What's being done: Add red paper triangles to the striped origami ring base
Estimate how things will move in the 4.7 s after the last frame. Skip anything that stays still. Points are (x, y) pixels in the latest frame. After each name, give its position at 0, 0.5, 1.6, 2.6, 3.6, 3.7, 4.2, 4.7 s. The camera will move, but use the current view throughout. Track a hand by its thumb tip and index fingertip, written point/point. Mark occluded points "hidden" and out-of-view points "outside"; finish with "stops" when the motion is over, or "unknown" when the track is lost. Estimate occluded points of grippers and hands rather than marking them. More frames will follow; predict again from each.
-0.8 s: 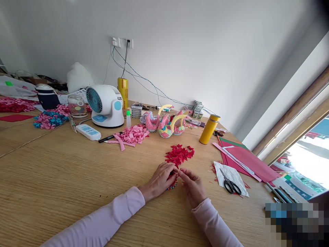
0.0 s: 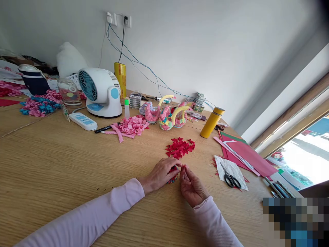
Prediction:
striped origami ring base: (174, 176) (173, 176) (173, 176) (173, 177) (168, 170) stops
red paper triangle: (184, 167) (184, 167) (181, 170) (180, 168) (172, 171) stops
left hand: (180, 171)/(182, 167) (179, 170)/(182, 167) (180, 170)/(179, 170) (178, 169)/(179, 170) (173, 182)/(172, 163) (174, 182)/(172, 165) (169, 179)/(172, 174) (169, 178)/(169, 175)
right hand: (183, 166)/(185, 166) (183, 166)/(186, 166) (182, 169)/(184, 170) (180, 169)/(184, 169) (173, 169)/(172, 168) (170, 170)/(169, 169) (172, 168)/(171, 168) (173, 168)/(172, 167)

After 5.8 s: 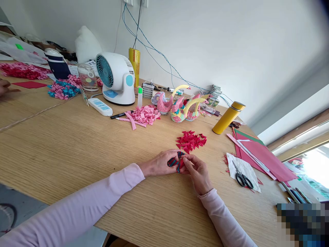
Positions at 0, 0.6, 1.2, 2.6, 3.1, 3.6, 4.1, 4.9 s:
left hand: (177, 166)/(178, 164) (176, 166)/(178, 164) (176, 167)/(179, 163) (179, 173)/(183, 154) stops
right hand: (183, 159)/(182, 158) (183, 159)/(181, 158) (182, 159)/(181, 158) (180, 163)/(180, 163) stops

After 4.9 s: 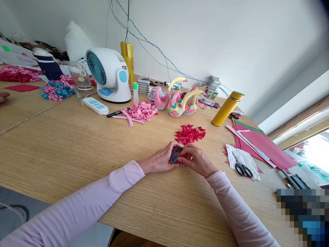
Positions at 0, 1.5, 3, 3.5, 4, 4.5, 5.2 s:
left hand: (180, 166)/(181, 148) (180, 165)/(180, 147) (182, 163)/(186, 147) (185, 156)/(187, 150) (184, 158)/(180, 158) stops
right hand: (178, 158)/(180, 159) (182, 155)/(180, 153) (184, 164)/(185, 147) (187, 162)/(186, 150) (186, 159)/(184, 156) stops

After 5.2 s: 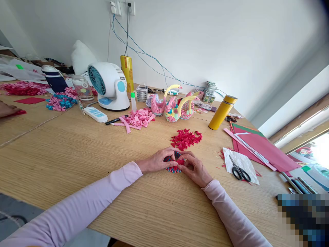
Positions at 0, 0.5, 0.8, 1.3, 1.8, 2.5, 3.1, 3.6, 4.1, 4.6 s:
red paper triangle: hidden hidden hidden hidden hidden hidden hidden hidden (192, 146) (188, 157)
left hand: (178, 164)/(173, 164) (179, 163)/(173, 165) (179, 169)/(176, 163) (178, 170)/(174, 165) (180, 166)/(178, 155) (179, 159)/(181, 152) (184, 161)/(182, 160) (183, 160)/(183, 160) (184, 160)/(185, 157) (186, 158)/(185, 159)
right hand: (179, 166)/(178, 161) (179, 166)/(178, 161) (181, 163)/(179, 162) (179, 164)/(177, 163) (180, 163)/(181, 151) (188, 145)/(189, 147) (189, 146)/(189, 145) (188, 146)/(186, 144) (192, 145)/(193, 149) (187, 158)/(187, 161)

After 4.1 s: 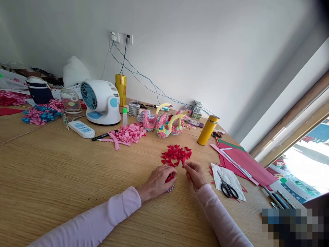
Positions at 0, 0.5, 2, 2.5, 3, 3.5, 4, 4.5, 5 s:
red paper triangle: (183, 163) (179, 175) (176, 173) (181, 176) stops
right hand: (183, 163)/(184, 167) (178, 177)/(178, 179) (179, 171)/(180, 171) (183, 178)/(182, 174) (183, 180)/(183, 175) (182, 180)/(182, 177) (181, 180)/(183, 177) (181, 180)/(182, 177) (179, 177)/(182, 178)

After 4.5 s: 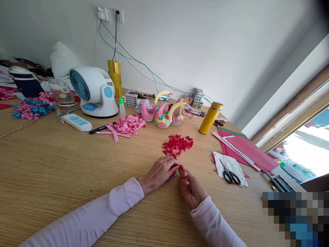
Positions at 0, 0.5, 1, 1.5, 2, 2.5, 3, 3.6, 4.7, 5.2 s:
striped origami ring base: (172, 174) (172, 174) (172, 174) (171, 173) (166, 171) stops
red paper triangle: (181, 167) (181, 167) (180, 167) (182, 162) (172, 165) (169, 168) (168, 169) (168, 169) (167, 170) (167, 172)
left hand: (178, 167)/(179, 167) (178, 167)/(179, 166) (177, 168)/(179, 168) (182, 171)/(180, 161) (169, 184)/(168, 158) (168, 180)/(169, 169) (168, 177)/(169, 171) (165, 177)/(166, 173) stops
right hand: (183, 169)/(184, 167) (181, 166)/(184, 167) (181, 167)/(184, 167) (184, 161)/(184, 160) (173, 166)/(172, 164) (169, 169)/(168, 166) (169, 170)/(168, 167) (170, 169)/(169, 166) (168, 170)/(166, 171) (168, 172)/(168, 172)

